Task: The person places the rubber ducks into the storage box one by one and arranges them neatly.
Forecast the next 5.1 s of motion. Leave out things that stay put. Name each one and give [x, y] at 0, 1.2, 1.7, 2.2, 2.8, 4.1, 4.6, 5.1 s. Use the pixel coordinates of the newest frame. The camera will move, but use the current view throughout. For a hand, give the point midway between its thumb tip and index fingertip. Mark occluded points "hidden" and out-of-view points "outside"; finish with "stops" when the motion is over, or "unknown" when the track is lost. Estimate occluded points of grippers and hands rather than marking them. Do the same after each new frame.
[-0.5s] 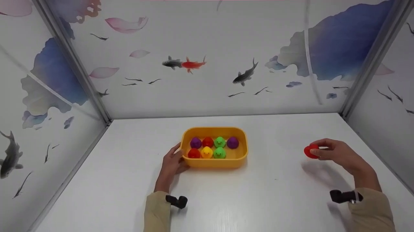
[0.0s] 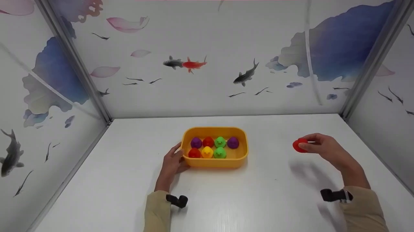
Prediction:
red rubber duck: [300, 146] [263, 140] [245, 137] [238, 140] [240, 144] [234, 153] stops
right hand: [303, 143] [266, 138] [248, 135] [241, 137] [241, 142] [237, 148] stops

